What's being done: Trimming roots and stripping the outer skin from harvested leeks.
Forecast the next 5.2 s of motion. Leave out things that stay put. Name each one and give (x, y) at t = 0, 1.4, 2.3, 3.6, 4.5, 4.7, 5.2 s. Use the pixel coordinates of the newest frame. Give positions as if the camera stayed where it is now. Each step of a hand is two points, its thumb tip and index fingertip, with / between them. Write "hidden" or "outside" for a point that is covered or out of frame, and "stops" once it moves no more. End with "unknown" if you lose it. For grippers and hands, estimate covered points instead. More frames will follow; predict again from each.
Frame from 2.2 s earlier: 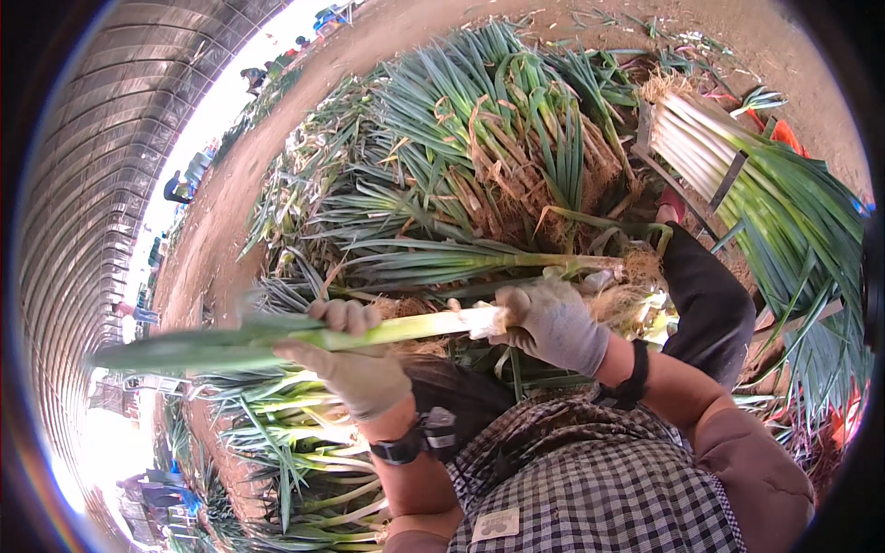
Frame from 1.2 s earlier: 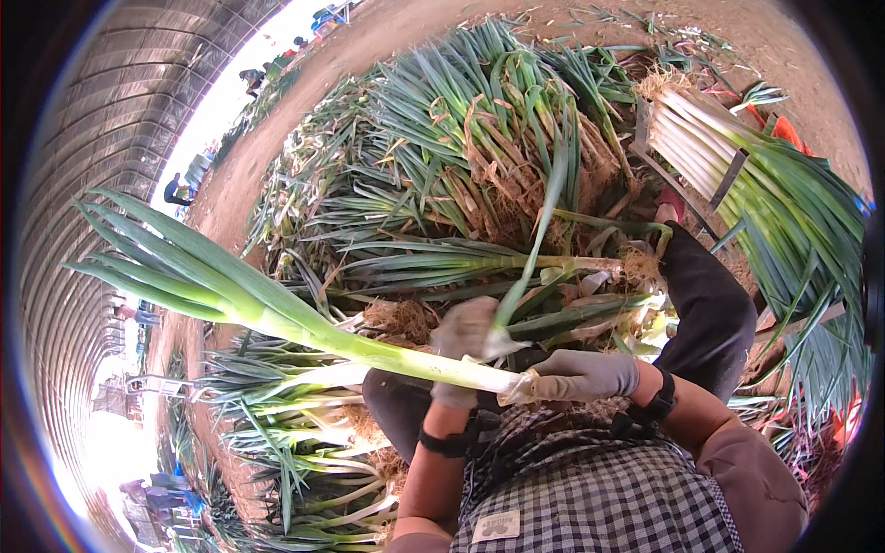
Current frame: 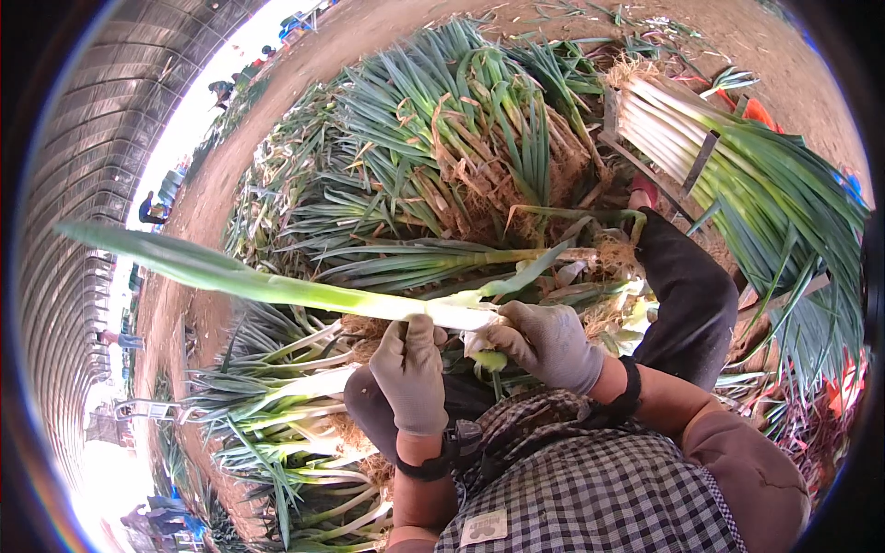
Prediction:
leek with long white stalk: (321, 296) (319, 317) (320, 353) (355, 423) (342, 424) (351, 406) (307, 375)
left hand: (411, 317)/(429, 317) (376, 348)/(394, 322) (379, 358)/(391, 337) (267, 451)/(319, 445) (265, 408)/(281, 403) (282, 397)/(299, 392) (236, 389)/(262, 380)
right hand: (495, 333)/(503, 324) (513, 350)/(523, 377) (513, 351)/(520, 348) (505, 332)/(506, 324) (489, 437)/(496, 466) (540, 415)/(541, 442) (658, 305)/(649, 288)

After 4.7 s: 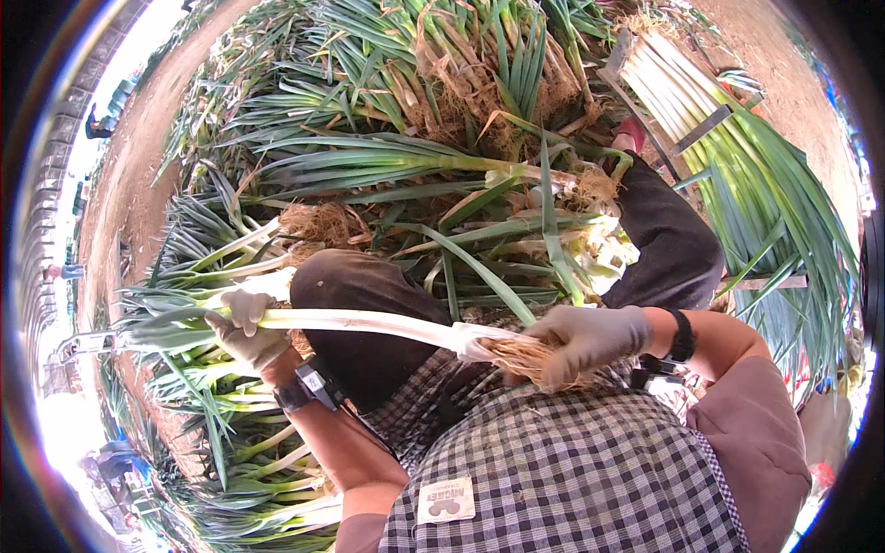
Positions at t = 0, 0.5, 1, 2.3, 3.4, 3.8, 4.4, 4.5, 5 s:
leek with long white stalk: (283, 319) (233, 280) (180, 353) hidden hidden hidden hidden hidden hidden
thick leek with fanned leaves: (451, 162) (451, 162) (451, 162) (440, 158) (434, 190) (390, 157) (427, 94) (427, 92) (410, 174)
left hand: (203, 310)/(223, 302) (152, 303)/(182, 290) (137, 359)/(150, 355) (503, 243)/(504, 242) (458, 204)/(455, 184) (399, 166)/(398, 147) (469, 277)/(467, 258) (385, 225)/(389, 211) (392, 153)/(407, 161)
right hand: (524, 344)/(514, 376) (654, 243)/(648, 223) (533, 211)/(536, 202) (530, 147)/(486, 168) (608, 272)/(628, 227) (522, 295)/(527, 278) (564, 187)/(540, 193) (569, 197)/(539, 213) (463, 203)/(450, 201)

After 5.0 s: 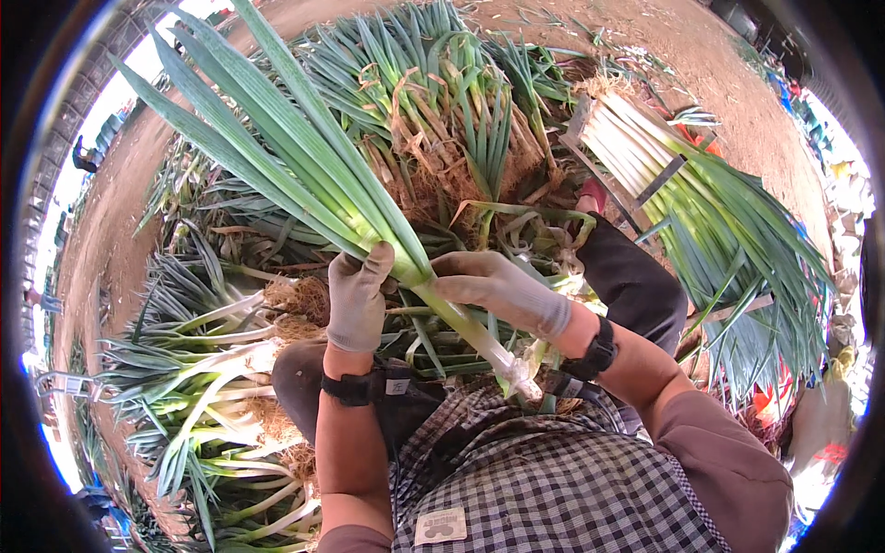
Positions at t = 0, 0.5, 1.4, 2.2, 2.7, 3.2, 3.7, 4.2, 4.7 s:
thick leek with fanned leaves: (391, 253) (378, 273) (400, 285) (426, 284) (420, 272) (345, 267) (300, 288) (285, 298) (305, 283)
left hand: (381, 240)/(392, 246) (349, 270)/(378, 239) (358, 294)/(397, 243) (421, 302)/(436, 278) (413, 267)/(412, 257) (352, 230)/(367, 239) (294, 253)/(326, 262) (270, 272)/(308, 271) (282, 257)/(319, 251)
right hand: (445, 285)/(432, 282) (435, 297)/(409, 285) (453, 300)/(445, 296) (497, 348)/(500, 341) (522, 272)/(516, 276) (452, 259)/(452, 271) (414, 217)/(425, 217) (471, 270)/(468, 260) (393, 255)/(404, 254)

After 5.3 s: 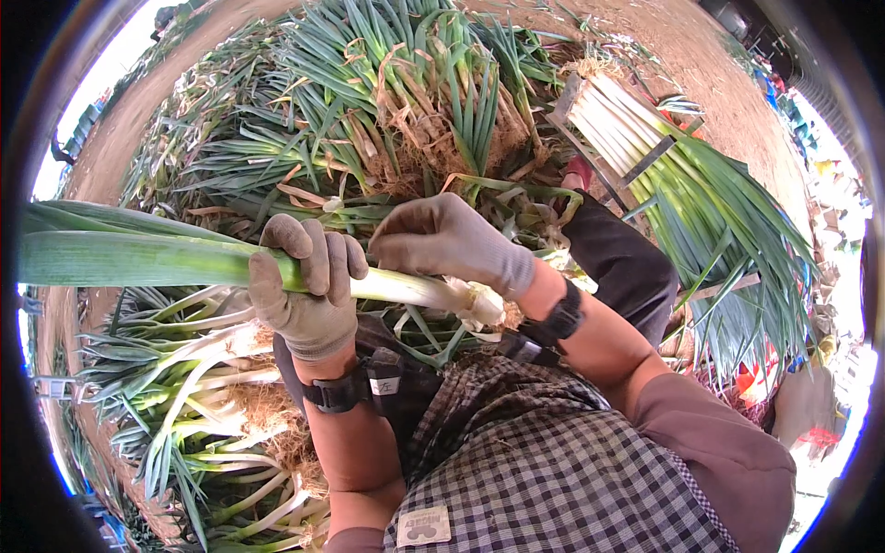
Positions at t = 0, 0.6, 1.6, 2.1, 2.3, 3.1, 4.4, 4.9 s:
thick leek with fanned leaves: (290, 271) (292, 289) (283, 302) (264, 298) (262, 302) (264, 349) (245, 423) (230, 423)
left hand: (241, 259)/(303, 252) (223, 296)/(287, 280) (213, 327)/(277, 311) (178, 277)/(224, 279) (178, 275)/(214, 282) (184, 324)/(207, 341) (174, 470)/(216, 454) (165, 440)/(207, 439)
right hand: (381, 248)/(378, 254) (409, 292)/(408, 285) (396, 343)/(403, 312) (521, 267)/(520, 250) (504, 253)/(511, 183) (576, 400)/(564, 388) (410, 243)/(404, 242) (440, 290)/(442, 275)

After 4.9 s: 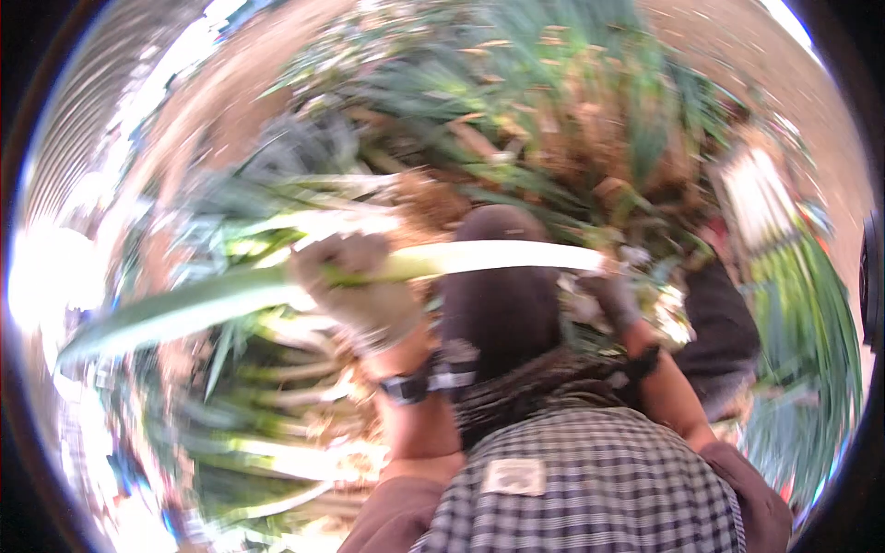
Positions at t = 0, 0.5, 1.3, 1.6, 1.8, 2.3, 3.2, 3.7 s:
thick leek with fanned leaves: (366, 270) (192, 402) hidden hidden hidden hidden hidden hidden
slender leek: hidden hidden hidden hidden (541, 112) (567, 129) (579, 165) (535, 130)
left hand: (286, 254)/(331, 274) (189, 382)/(185, 375) (495, 124)/(503, 115) (505, 136)/(512, 139) (507, 132)/(514, 138) (506, 132)/(518, 136) (597, 182)/(592, 171) (532, 130)/(535, 103)
right hand: (569, 272)/(575, 260) (662, 268)/(663, 266) (582, 162)/(576, 170) (541, 131)/(555, 122) (543, 138)/(559, 119) (577, 179)/(580, 185) (625, 205)/(610, 217) (633, 242)/(600, 236)

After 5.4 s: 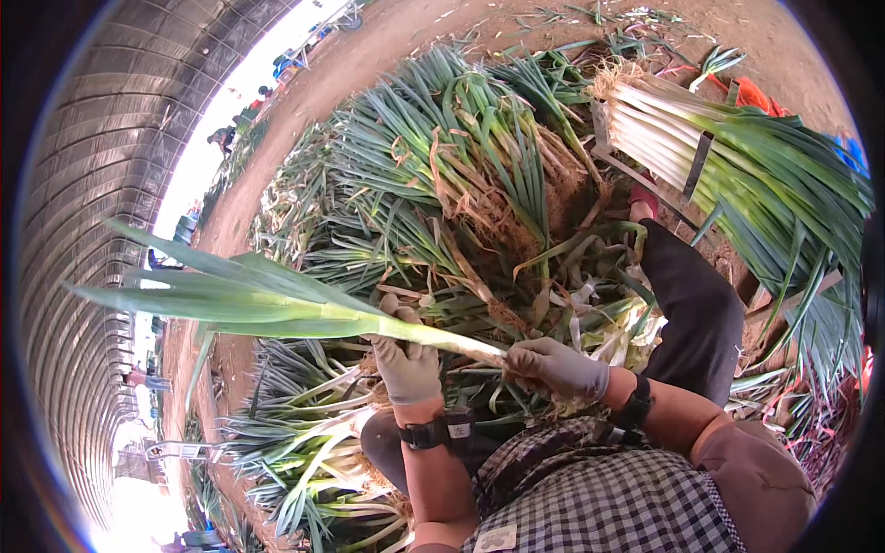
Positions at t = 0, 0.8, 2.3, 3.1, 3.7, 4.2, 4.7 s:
slender leek: (366, 322) (345, 338) (350, 341) (368, 422) (357, 417) (326, 377) (327, 343)
left hand: (376, 320)/(393, 304) (478, 355)/(484, 362) (511, 395)/(510, 392) (314, 406)/(335, 404) (312, 399)/(325, 393) (275, 371)/(278, 354) (312, 328)/(330, 312)
right hand: (514, 349)/(512, 372) (517, 405)/(528, 434) (522, 361)/(510, 377) (451, 458)/(476, 456) (593, 472)/(602, 457) (558, 345)/(565, 330) (455, 255)/(463, 259)

